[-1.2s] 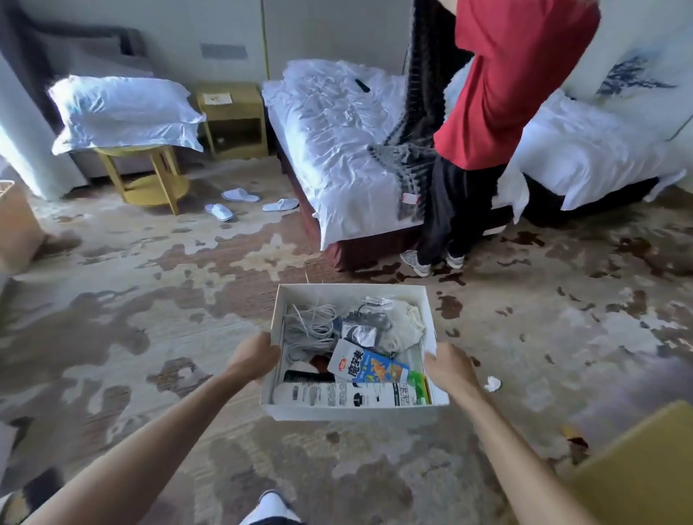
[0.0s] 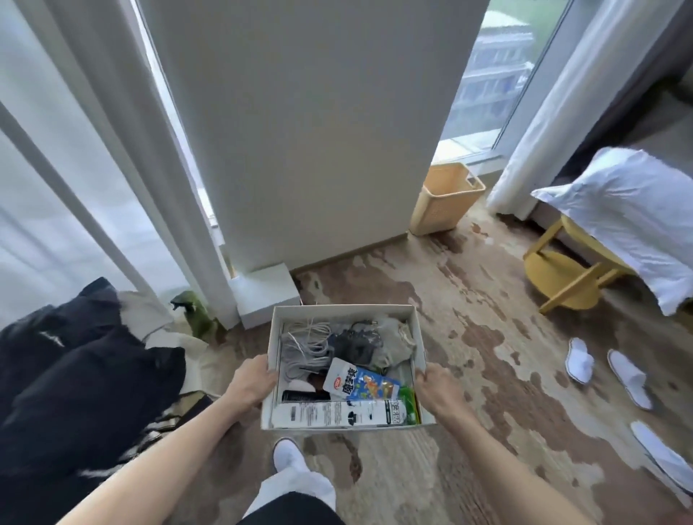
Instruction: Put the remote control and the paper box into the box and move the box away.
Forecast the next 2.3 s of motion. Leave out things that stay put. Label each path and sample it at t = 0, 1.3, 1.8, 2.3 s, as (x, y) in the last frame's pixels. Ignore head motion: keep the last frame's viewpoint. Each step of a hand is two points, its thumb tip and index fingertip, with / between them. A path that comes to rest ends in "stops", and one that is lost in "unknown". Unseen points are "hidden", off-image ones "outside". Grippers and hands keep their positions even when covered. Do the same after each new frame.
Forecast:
white open box of assorted items: (345, 366) (267, 242) (258, 255) (251, 268)
left hand: (276, 370)/(274, 378) (226, 253)/(229, 257) (220, 264)/(220, 267) (222, 280)/(222, 282)
right hand: (420, 373)/(422, 387) (305, 232)/(310, 238) (290, 247)/(297, 254) (280, 259)/(281, 263)

